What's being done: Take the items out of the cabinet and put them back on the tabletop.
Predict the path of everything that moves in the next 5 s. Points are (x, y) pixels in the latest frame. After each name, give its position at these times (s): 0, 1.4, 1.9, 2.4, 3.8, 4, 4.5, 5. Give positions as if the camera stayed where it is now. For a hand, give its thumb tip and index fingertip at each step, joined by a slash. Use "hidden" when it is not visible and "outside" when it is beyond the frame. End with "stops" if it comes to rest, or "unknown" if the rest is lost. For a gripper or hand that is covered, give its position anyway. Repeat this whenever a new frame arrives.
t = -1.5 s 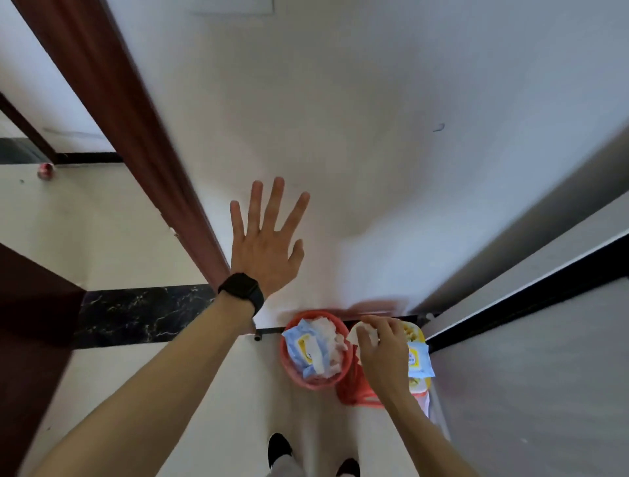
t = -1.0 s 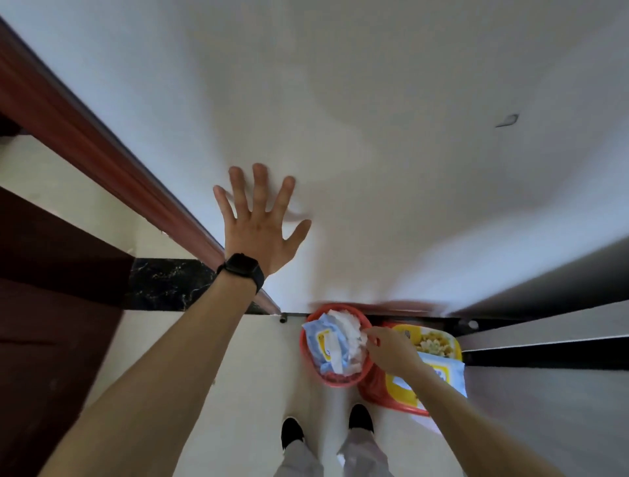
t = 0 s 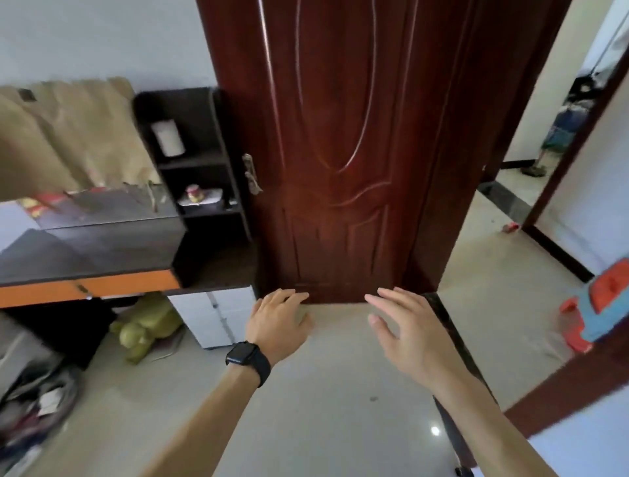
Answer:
small jar with pink flower lid: (195, 193) (195, 193) (195, 193) (196, 196) (215, 261) stops
silver pill blister pack: hidden hidden (180, 197) (180, 201) (222, 265) (217, 254) stops
left hand: (309, 312)/(306, 291) (154, 191)/(155, 191) (176, 192)/(179, 204) (173, 203)/(175, 209) (202, 251)/(202, 253) (197, 242)/(199, 242) (162, 186)/(149, 160) (163, 191)/(155, 169)
right hand: (372, 314)/(368, 299) (185, 190)/(187, 183) (181, 191)/(199, 184) (181, 194)/(196, 192) (208, 266)/(226, 256) (208, 234)/(221, 231) (209, 197)/(223, 208) (206, 208)/(213, 212)

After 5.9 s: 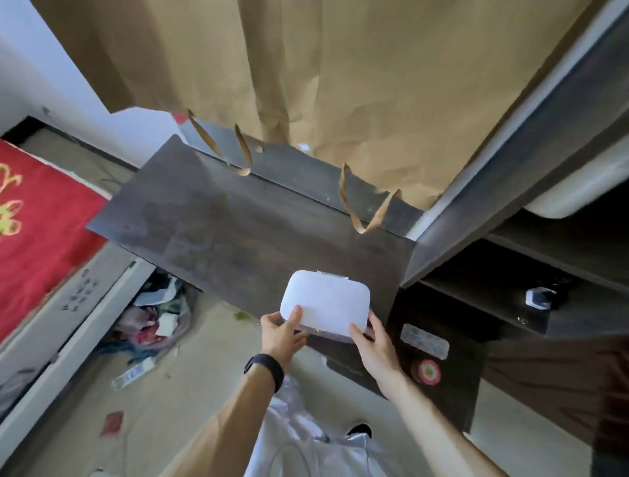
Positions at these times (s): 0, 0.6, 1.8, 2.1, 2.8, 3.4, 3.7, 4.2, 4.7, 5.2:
white-lidded plastic box: (325, 304) (241, 236) (257, 197) stops
small clear bottle with dark cap: (539, 298) (539, 298) (539, 298) (539, 298) (539, 298) (535, 288) (527, 309) (529, 377) (576, 443) (491, 396)
squat black glass bottle: (573, 288) (573, 288) (573, 288) (573, 288) (573, 288) (573, 288) (573, 288) (573, 288) (557, 294) (472, 354)
left hand: (301, 305)/(289, 314) (212, 233)/(206, 236) (268, 218)/(268, 196) (267, 220)/(265, 201) (388, 329)/(403, 308) (439, 327)/(457, 284) (444, 324)/(467, 285) (522, 309)/(516, 268) (551, 304)/(532, 273) (465, 367)/(472, 332)
right hand: (349, 325)/(359, 308) (293, 285)/(312, 261) (293, 286)/(312, 259) (302, 283)/(312, 261) (438, 349)/(453, 330) (527, 300)/(550, 281) (532, 326)/(547, 305) (534, 381)/(541, 369) (574, 444)/(586, 431) (484, 397)/(489, 381)

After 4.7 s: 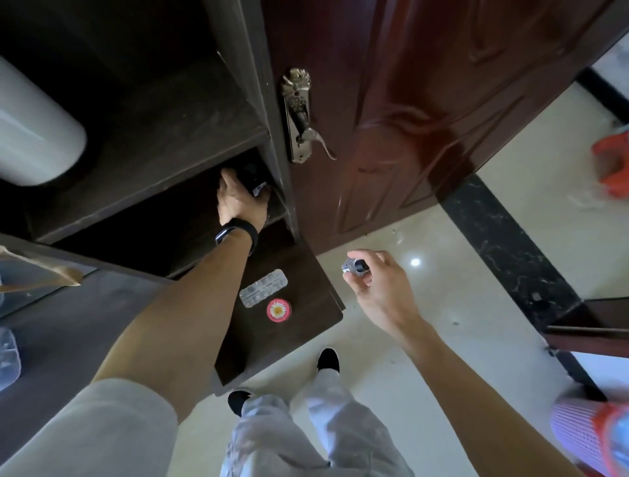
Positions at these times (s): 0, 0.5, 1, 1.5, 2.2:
small clear bottle with dark cap: (356, 267) (289, 302) (156, 345) (137, 353) (114, 271)
squat black glass bottle: (254, 180) (235, 299) (88, 401) (74, 396) (86, 285)
left hand: (268, 187)/(238, 177) (248, 310)/(231, 275) (110, 408)/(90, 383) (94, 439)/(70, 408) (114, 316)/(95, 278)
right hand: (349, 273)/(349, 255) (283, 311)/(278, 294) (150, 360)/(154, 342) (153, 383)/(146, 347) (125, 302)/(115, 269)

